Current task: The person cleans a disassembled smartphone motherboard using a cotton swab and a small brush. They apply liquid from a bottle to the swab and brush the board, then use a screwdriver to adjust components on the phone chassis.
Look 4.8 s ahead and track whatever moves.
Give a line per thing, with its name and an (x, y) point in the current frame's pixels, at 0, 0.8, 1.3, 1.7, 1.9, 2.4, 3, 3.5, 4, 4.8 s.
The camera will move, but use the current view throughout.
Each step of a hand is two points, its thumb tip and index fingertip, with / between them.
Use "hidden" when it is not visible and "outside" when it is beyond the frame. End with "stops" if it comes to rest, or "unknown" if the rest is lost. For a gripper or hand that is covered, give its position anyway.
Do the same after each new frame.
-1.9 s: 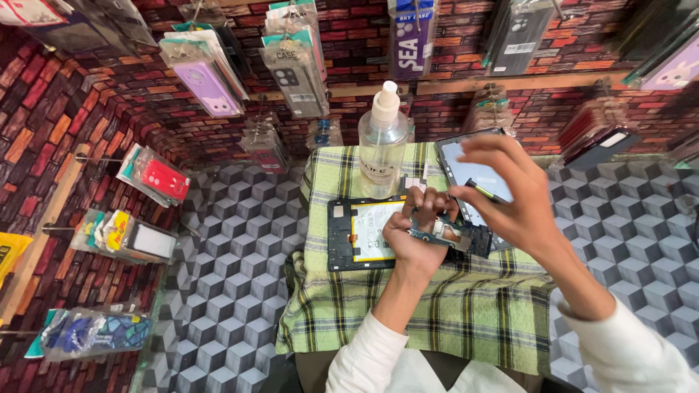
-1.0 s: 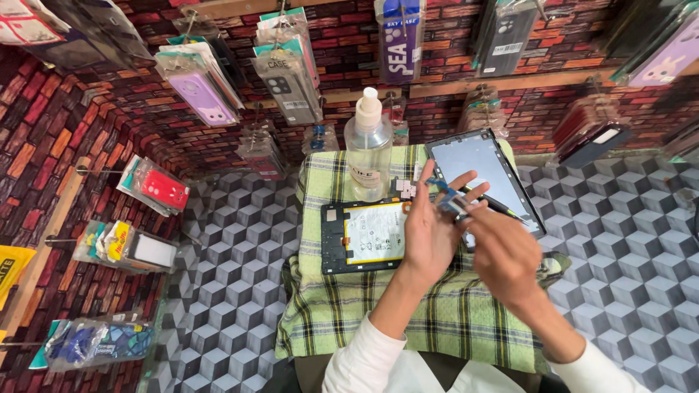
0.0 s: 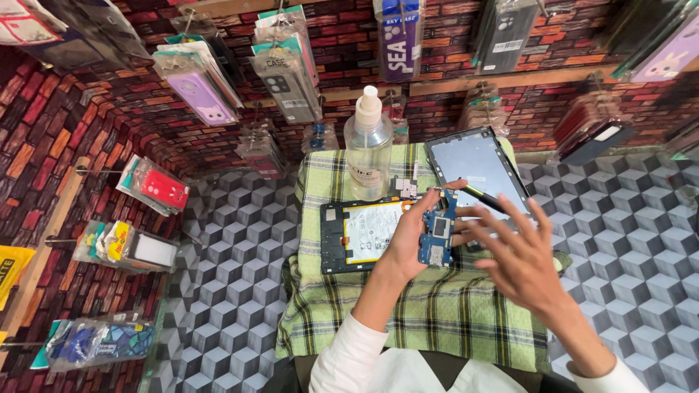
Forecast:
blue circuit board: (438, 229) (433, 224) (432, 223) (433, 225) (434, 225) (427, 221) (417, 217) (417, 218) stops
black and green screwdriver: (489, 201) (489, 201) (489, 201) (489, 201) (489, 201) (475, 168) (539, 155) (485, 180) (491, 187) (487, 195)
left hand: (431, 187)/(466, 181) (422, 182)/(457, 176) (422, 181)/(456, 176) (424, 182)/(462, 179) (422, 182)/(463, 177) (426, 186)/(458, 177) (411, 180)/(442, 173) (414, 182)/(444, 177) (417, 186)/(447, 180) (419, 186)/(448, 182)
right hand: (476, 260)/(474, 222) (518, 315)/(532, 295) (548, 305)/(557, 308) (597, 223)/(598, 224) (494, 193)/(498, 172) (480, 175)/(481, 168) (551, 153)/(555, 151) (484, 186)/(525, 153) (483, 194)/(527, 181) (480, 203)/(523, 187)

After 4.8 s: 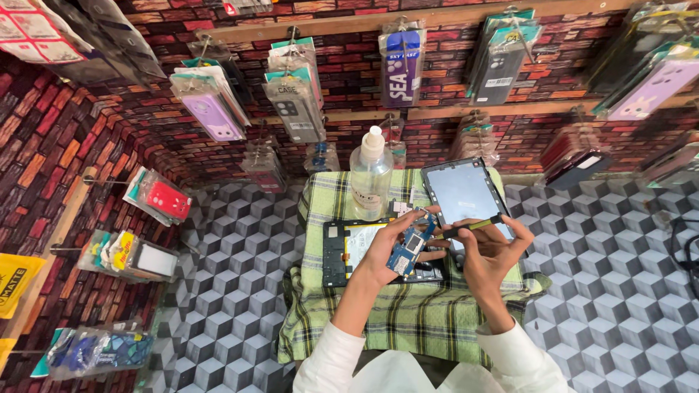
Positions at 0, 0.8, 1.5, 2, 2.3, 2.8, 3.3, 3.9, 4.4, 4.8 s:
black and green screwdriver: (469, 227) (459, 245) (446, 252) (452, 247) (449, 242) (455, 231) (474, 226) stops
yellow and purple toothbrush: hidden hidden hidden hidden hidden hidden (634, 365) (439, 319) (432, 344) (477, 259)
left hand: (411, 212)/(437, 209) (408, 211)/(435, 206) (408, 211)/(433, 207) (418, 219)/(435, 207) (422, 223)/(430, 208) (425, 226)/(422, 202) (426, 228)/(422, 203) (419, 227)/(415, 201) (427, 225)/(424, 201) (429, 228)/(427, 202)
right hand: (465, 229)/(503, 218) (445, 250)/(493, 241) (443, 259)/(475, 253) (445, 249)/(455, 239) (441, 239)/(458, 234) (457, 235)/(464, 219) (616, 279)/(650, 243) (447, 356)/(422, 329) (447, 358)/(443, 341) (495, 259)/(481, 223)

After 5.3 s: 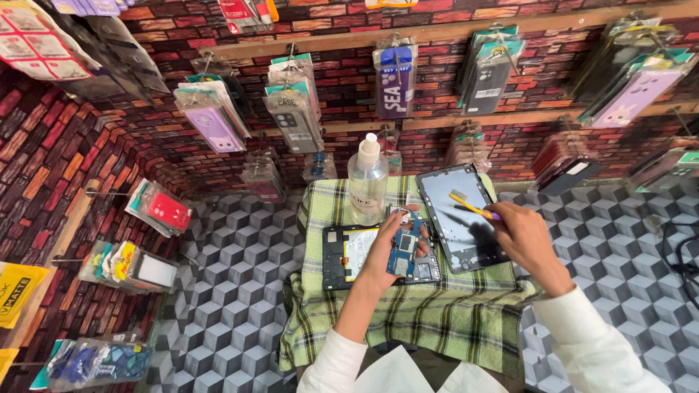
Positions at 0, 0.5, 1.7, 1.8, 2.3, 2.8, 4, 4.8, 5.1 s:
blue circuit board: (404, 245) (403, 246) (408, 248) (410, 250) (428, 233) (432, 235) (421, 245) (424, 245) (418, 243)
yellow and purple toothbrush: (483, 213) (468, 212) (462, 260) (477, 243) (510, 233) (414, 307) (440, 278) (435, 285) (456, 282)
left hand: (397, 214)/(418, 209) (394, 215)/(416, 209) (404, 218)/(427, 209) (410, 221)/(432, 219) (396, 205)/(434, 209) (405, 226)/(443, 199) (391, 218)/(446, 213) (399, 216)/(450, 217) (393, 213)/(443, 212)
right hand: (495, 222)/(488, 209) (470, 218)/(473, 208) (470, 265)/(465, 253) (472, 255)/(479, 242) (481, 236)/(490, 237) (415, 278)/(415, 266) (453, 289)/(455, 282) (446, 298)/(453, 302) (462, 298)/(464, 295)

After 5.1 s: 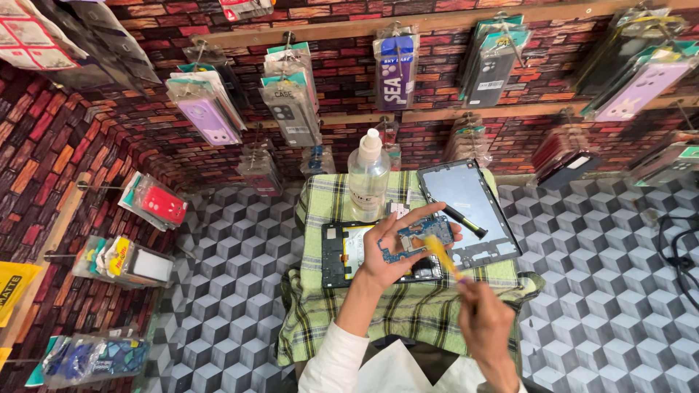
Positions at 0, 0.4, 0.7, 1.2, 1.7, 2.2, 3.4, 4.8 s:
yellow and purple toothbrush: (457, 275) (459, 274) (453, 277) (430, 282) (465, 255) (444, 273) (455, 263) (419, 296)
left hand: (393, 207)/(445, 205) (387, 205)/(439, 201) (393, 205)/(443, 199) (389, 205)/(442, 202) (393, 206)/(439, 205) (382, 207)/(424, 191) (396, 211)/(440, 200) (390, 210)/(420, 189)
right hand: (462, 291)/(465, 288) (464, 289)/(468, 286) (456, 291)/(459, 292) (443, 291)/(447, 293) (465, 272)/(469, 272) (456, 284)/(461, 282) (453, 280)/(458, 279) (416, 276)/(416, 257)

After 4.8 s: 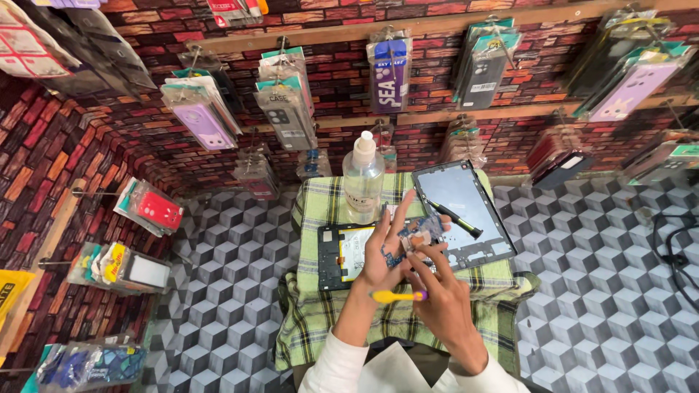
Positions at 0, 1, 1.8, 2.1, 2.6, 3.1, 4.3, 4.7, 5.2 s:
blue circuit board: (415, 237) (424, 218) (421, 216) (425, 217) (417, 217) (426, 218) (404, 225) (408, 231) (406, 245)
yellow and purple toothbrush: (413, 297) (524, 235) (461, 229) (449, 242) (452, 241) (434, 252) (502, 211) (488, 203) (480, 200)
left hand: (383, 211)/(413, 190) (398, 217)/(405, 220) (397, 211)/(401, 224) (398, 213)/(406, 222) (392, 216)/(403, 222) (398, 217)/(408, 229) (387, 225)/(393, 220) (395, 247)/(411, 232) (390, 263)/(410, 254)
right hand: (410, 277)/(410, 258) (478, 225)/(496, 212) (472, 234)/(470, 234) (459, 246)/(462, 249) (459, 248)/(467, 256) (452, 253)/(461, 257) (514, 231)/(512, 215) (500, 220)/(492, 201) (468, 222)/(468, 210)

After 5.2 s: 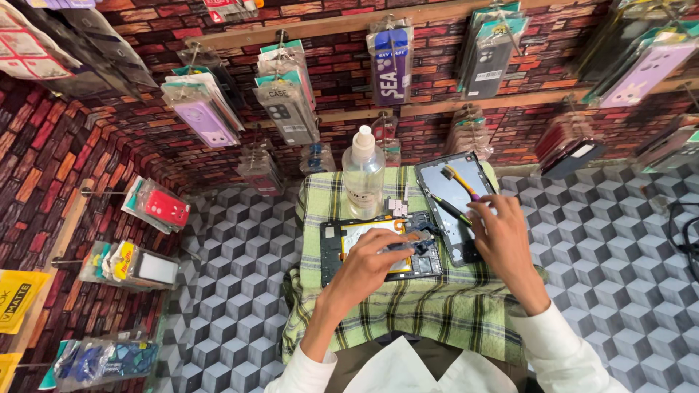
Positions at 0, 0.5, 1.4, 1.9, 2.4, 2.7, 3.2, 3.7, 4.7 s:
black and green screwdriver: (453, 211) (462, 206) (471, 216) (457, 209) (448, 208) (446, 209) (447, 213) (446, 220) (442, 220)
left hand: (391, 260)/(411, 250) (400, 273)/(401, 245) (386, 262)/(389, 241) stops
right hand: (470, 217)/(470, 205) (478, 218)/(470, 204) (478, 217)/(500, 204) (456, 216)/(478, 196) (441, 223)/(462, 193) (438, 223)/(459, 195) (436, 224)/(459, 200) (441, 229)/(468, 209) (437, 232)/(464, 208)

